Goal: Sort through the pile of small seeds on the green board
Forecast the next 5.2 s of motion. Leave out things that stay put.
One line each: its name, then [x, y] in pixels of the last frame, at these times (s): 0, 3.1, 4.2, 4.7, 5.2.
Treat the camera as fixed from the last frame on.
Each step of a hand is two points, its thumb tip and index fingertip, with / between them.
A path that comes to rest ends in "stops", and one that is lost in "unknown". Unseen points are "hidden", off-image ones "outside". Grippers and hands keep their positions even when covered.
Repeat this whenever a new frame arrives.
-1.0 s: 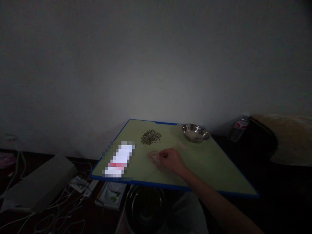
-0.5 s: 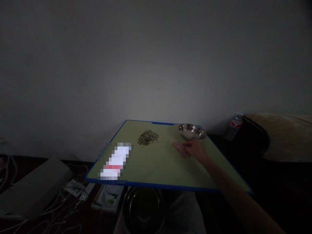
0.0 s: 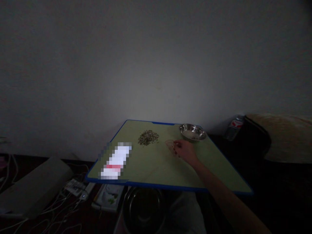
clear pinkish plastic protractor: [172, 147] [151, 143] [150, 146] [150, 145] [153, 146]
left hand: [142, 208]/[140, 192] [131, 201]/[142, 201] [135, 204]/[140, 206] [134, 203]/[141, 205] [133, 201]/[144, 204]
right hand: [175, 145]/[172, 143] [157, 143]/[151, 140] [156, 144]/[151, 141] [156, 143]/[152, 140] [158, 144]/[153, 141]

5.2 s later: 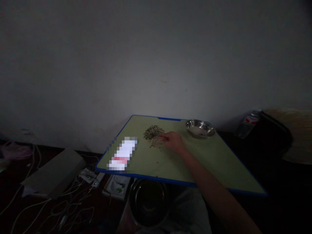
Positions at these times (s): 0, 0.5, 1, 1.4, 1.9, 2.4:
clear pinkish plastic protractor: [158, 141] [157, 142] [157, 141] [155, 143] [153, 145] [153, 149]
right hand: [164, 139]/[159, 136] [163, 140]/[158, 136] [163, 139]/[158, 136] [159, 141]/[155, 138] [157, 143]/[153, 140] [157, 146]/[151, 143]

